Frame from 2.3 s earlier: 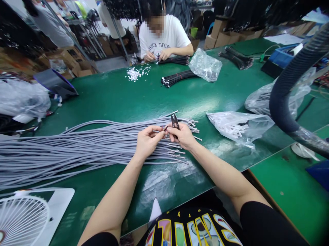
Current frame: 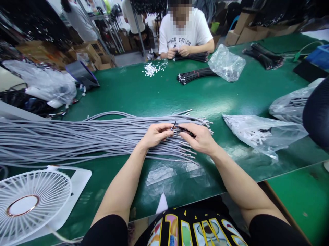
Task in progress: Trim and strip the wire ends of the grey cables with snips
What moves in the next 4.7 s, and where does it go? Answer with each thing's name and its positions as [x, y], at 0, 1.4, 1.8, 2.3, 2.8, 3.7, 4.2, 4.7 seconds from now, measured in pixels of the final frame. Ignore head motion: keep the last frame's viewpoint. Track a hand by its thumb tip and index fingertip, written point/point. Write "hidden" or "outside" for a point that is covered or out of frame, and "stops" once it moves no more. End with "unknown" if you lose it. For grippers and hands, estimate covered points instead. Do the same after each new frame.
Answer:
black snips: [186, 131] [179, 136] [177, 139] [177, 136] [225, 156] [195, 121] [187, 126] [190, 125]
grey cable with red wire tip: [168, 129] [164, 134] [166, 136] [159, 127] [181, 131] [177, 130] stops
left hand: [175, 133]/[176, 129] [168, 136]/[170, 125] [175, 132]/[172, 135] [167, 123]/[164, 126] [179, 133]/[181, 127] [176, 131]/[175, 133] [175, 129]/[174, 130] [177, 131]/[177, 131]
right hand: [181, 134]/[176, 127] [174, 140]/[170, 133] [172, 142]/[169, 135] [175, 138]/[171, 133] [217, 148]/[212, 147] [188, 122]/[187, 127] [179, 131]/[180, 126] [179, 130]/[180, 128]

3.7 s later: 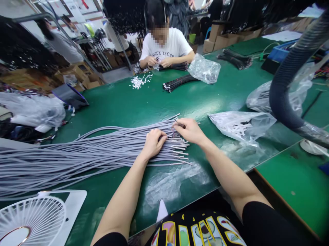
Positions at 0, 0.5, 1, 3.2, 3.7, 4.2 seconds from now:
black snips: [180, 124] [175, 129] [177, 128] hidden [183, 124] [196, 115]
grey cable with red wire tip: [166, 135] [163, 134] [163, 135] [61, 99] [152, 108] [149, 113]
left hand: [166, 136]/[166, 137] [164, 134]/[164, 135] [166, 136]/[166, 136] [59, 89]/[48, 82] [152, 112]/[153, 106] [160, 121]/[161, 123]
right hand: [174, 126]/[174, 130] [168, 135]/[168, 130] [167, 134]/[168, 132] unknown

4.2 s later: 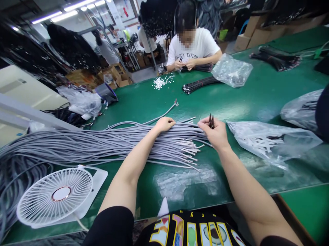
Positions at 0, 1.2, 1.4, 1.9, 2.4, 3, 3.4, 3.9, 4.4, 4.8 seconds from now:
black snips: [211, 122] [192, 130] [191, 131] [180, 133] [183, 132] [184, 131] [214, 120] [224, 115] [217, 114] [208, 131]
grey cable with red wire tip: [166, 113] [175, 132] [173, 134] [168, 133] [167, 132] [168, 134] [166, 102] [164, 114] stops
grey cable: hidden hidden hidden hidden hidden hidden hidden [185, 121] [174, 106] [185, 143]
left hand: [175, 123]/[175, 124] [176, 135]/[177, 135] [174, 136]/[174, 137] [166, 135]/[168, 139] [165, 132]/[167, 136] [166, 134]/[167, 138] [166, 100]/[165, 95] [184, 124]/[182, 125] [172, 111]/[172, 113] [186, 142]/[182, 146]
right hand: [199, 124]/[199, 125] [181, 132]/[178, 131] [180, 133]/[179, 137] [179, 134]/[175, 134] [177, 133]/[177, 135] [177, 135]/[178, 137] [205, 120]/[203, 123] [215, 113]/[212, 118] [218, 111]/[211, 120] [200, 130]/[205, 134]

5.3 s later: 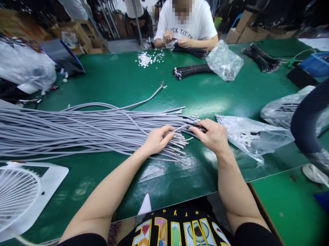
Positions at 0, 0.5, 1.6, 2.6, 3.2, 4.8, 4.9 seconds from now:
black snips: [198, 127] [195, 129] [190, 125] [188, 126] [188, 125] [181, 130] [195, 125]
grey cable: [175, 131] [175, 132] [173, 127] [172, 126] [171, 125] [166, 127] [175, 128]
left hand: [174, 133]/[175, 132] [175, 135]/[176, 134] [174, 129]/[176, 129] [173, 127]/[175, 129] [172, 126]/[175, 128] [177, 126]/[174, 131] [176, 126]/[174, 132]
right hand: [191, 126]/[195, 128] [187, 129]/[193, 132] [184, 126]/[189, 131] [183, 126]/[188, 131] [183, 126]/[189, 131] [179, 128]/[183, 132] [187, 126]/[190, 132]

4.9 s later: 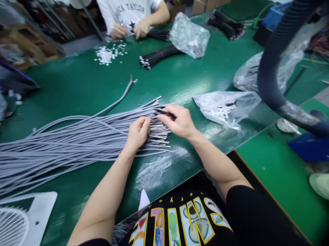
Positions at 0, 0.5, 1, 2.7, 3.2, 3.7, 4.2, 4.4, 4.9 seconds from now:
black snips: [166, 113] [170, 118] [169, 119] [171, 109] [165, 116] [164, 115] [167, 112] [171, 110] [170, 118]
left hand: [150, 119]/[152, 125] [153, 125]/[156, 124] [155, 125]/[158, 123] [156, 128]/[156, 125] [146, 119]/[150, 125] [148, 119]/[151, 126] [149, 120]/[151, 125] [151, 122]/[153, 125] [155, 125]/[155, 126]
right hand: [157, 116]/[163, 120] [165, 119]/[171, 121] [163, 121]/[168, 122] [161, 116]/[169, 119] [160, 118]/[167, 121] [158, 118]/[166, 122] [160, 113]/[167, 118] [166, 113]/[173, 117] [164, 121]/[171, 122]

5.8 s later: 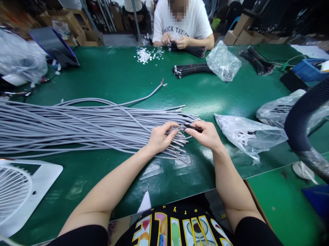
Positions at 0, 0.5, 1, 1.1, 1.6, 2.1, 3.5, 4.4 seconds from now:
right hand: [186, 129]/[191, 133] [185, 130]/[190, 133] [184, 128]/[190, 133] [185, 128]/[191, 132] [184, 126]/[190, 132] [187, 126]/[194, 129] [183, 125]/[184, 124] [187, 127]/[188, 128]

